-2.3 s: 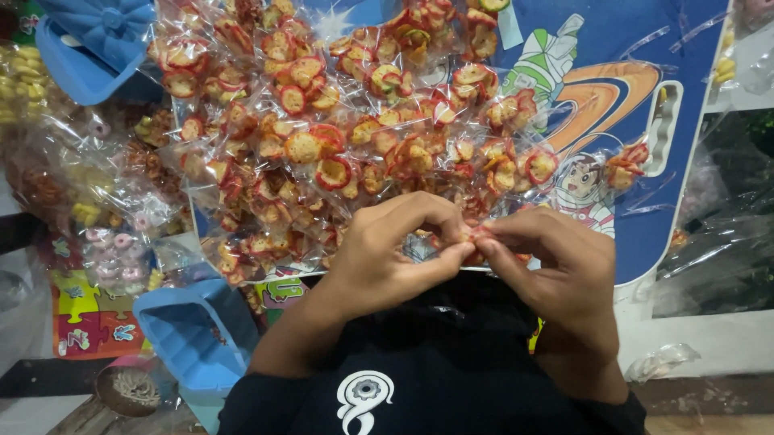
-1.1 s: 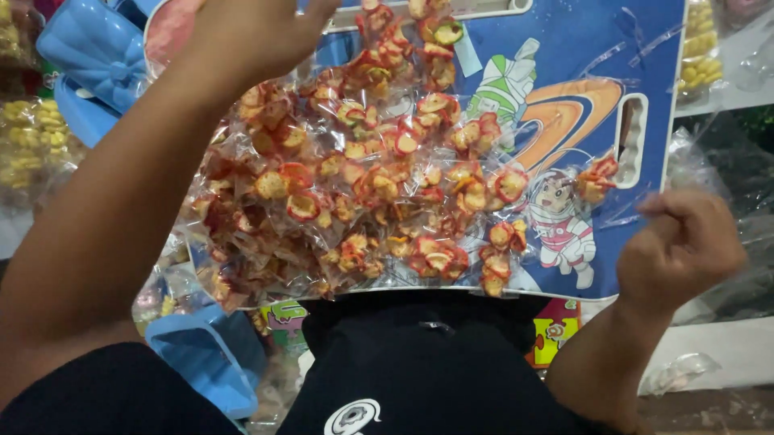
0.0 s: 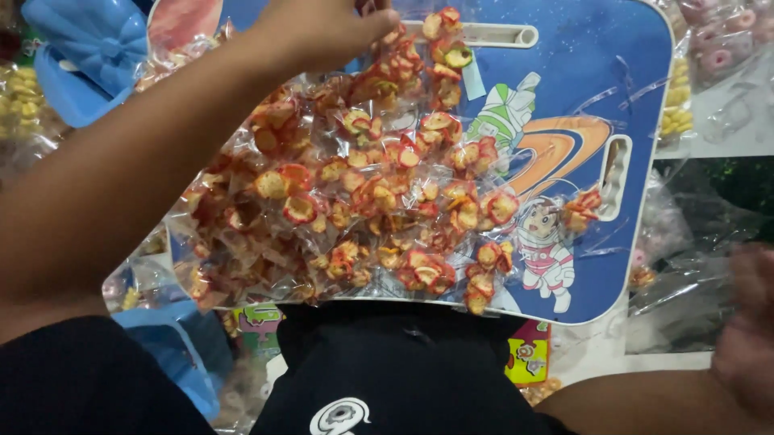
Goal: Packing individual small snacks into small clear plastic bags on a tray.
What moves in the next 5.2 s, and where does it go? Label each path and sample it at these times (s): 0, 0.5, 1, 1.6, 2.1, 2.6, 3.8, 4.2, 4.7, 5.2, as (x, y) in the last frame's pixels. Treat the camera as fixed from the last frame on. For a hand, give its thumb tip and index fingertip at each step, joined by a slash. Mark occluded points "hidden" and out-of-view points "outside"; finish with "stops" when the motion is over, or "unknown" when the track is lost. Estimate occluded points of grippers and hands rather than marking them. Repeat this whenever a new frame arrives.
small clear bag of red-edged crackers: (394, 39) (436, 26) (438, 130) (440, 264) (434, 285) (439, 280) (408, 221) (441, 253) stops
left hand: (394, 19)/(380, 30) outside/(397, 19) (483, 209)/(459, 193) (417, 275)/(418, 260) (423, 283)/(435, 254) (425, 284)/(442, 256) (382, 236)/(381, 214) (419, 257)/(421, 236) (417, 250)/(419, 233) (409, 250)/(415, 236)

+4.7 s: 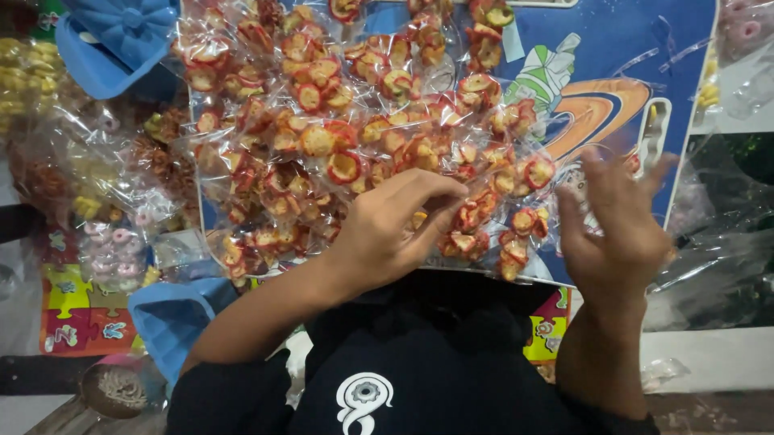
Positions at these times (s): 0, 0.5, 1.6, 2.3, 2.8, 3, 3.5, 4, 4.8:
small clear bag of red-edged crackers: (476, 208) (477, 215) (471, 239) (456, 224) (445, 217) (494, 202) (577, 123) stops
small clear bag of red and green crackers: (490, 24) (490, 24) (490, 24) (490, 24) (490, 24) (490, 24) (490, 24) (501, 27) (509, 30)
left hand: (455, 211)/(461, 191) (449, 209)/(455, 195) (440, 197)/(446, 196) (451, 210)/(445, 207) (446, 207)/(446, 179) (473, 232)/(447, 131) (453, 217)/(448, 181) (459, 224)/(460, 199) (477, 218)/(481, 196)
right hand: (568, 185)/(590, 154) (499, 216)/(499, 196) (501, 216)/(504, 214) (460, 226)/(466, 200) (472, 225)/(468, 197) (537, 193)/(542, 168) (611, 84)/(617, 36) (541, 7)/(548, 0) (537, 11)/(547, 3)

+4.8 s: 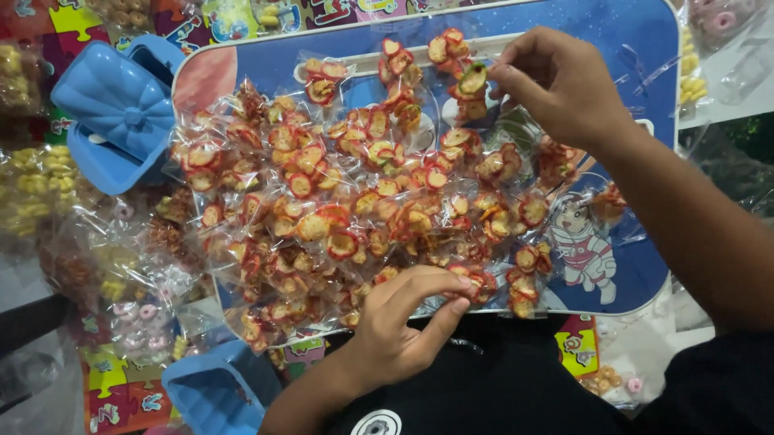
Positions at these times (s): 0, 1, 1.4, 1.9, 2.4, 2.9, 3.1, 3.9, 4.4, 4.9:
small clear bag of red and green crackers: (473, 89) (478, 271) (471, 293) (478, 300) (509, 302) (463, 293) (468, 291) (487, 285) (492, 298) (497, 333)
left hand: (465, 305)/(465, 286) (454, 291)/(453, 264) (477, 308)/(472, 282) (473, 310)/(470, 299) (474, 320)/(472, 307) (432, 298)/(431, 283) (438, 297)/(439, 280) (465, 298)/(460, 280) (456, 303)/(464, 292) (456, 331)/(469, 335)
right hand: (495, 80)/(503, 72) (517, 285)/(543, 243) (481, 290)/(489, 279) (483, 300)/(490, 296) (598, 272)/(598, 281) outside outside (507, 284)/(515, 268) (519, 297)/(526, 283) (532, 335)/(536, 332)

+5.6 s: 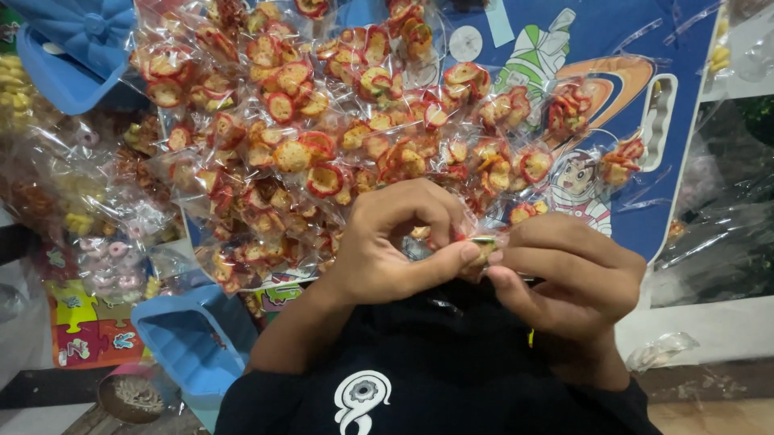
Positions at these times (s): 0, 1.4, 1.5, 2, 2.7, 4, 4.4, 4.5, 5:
small clear bag of red and green crackers: (483, 254) (627, 103) stops
small clear bag of red-edged crackers: outside outside outside outside (508, 234) (515, 261) (521, 254) (518, 254) (497, 255)
left hand: (468, 257)/(441, 249) (462, 282)/(469, 268) (465, 282)/(473, 271) (462, 282)/(474, 266) (482, 222)/(477, 206) (488, 241)/(513, 217) (489, 240)/(508, 216) (492, 235)/(500, 220) (466, 225)/(464, 216)
right hand: (489, 264)/(504, 260) outside outside outside (516, 229)/(532, 223) (512, 235)/(521, 226) (531, 221)/(531, 218) (532, 220)/(534, 215) (750, 182)/(766, 171)

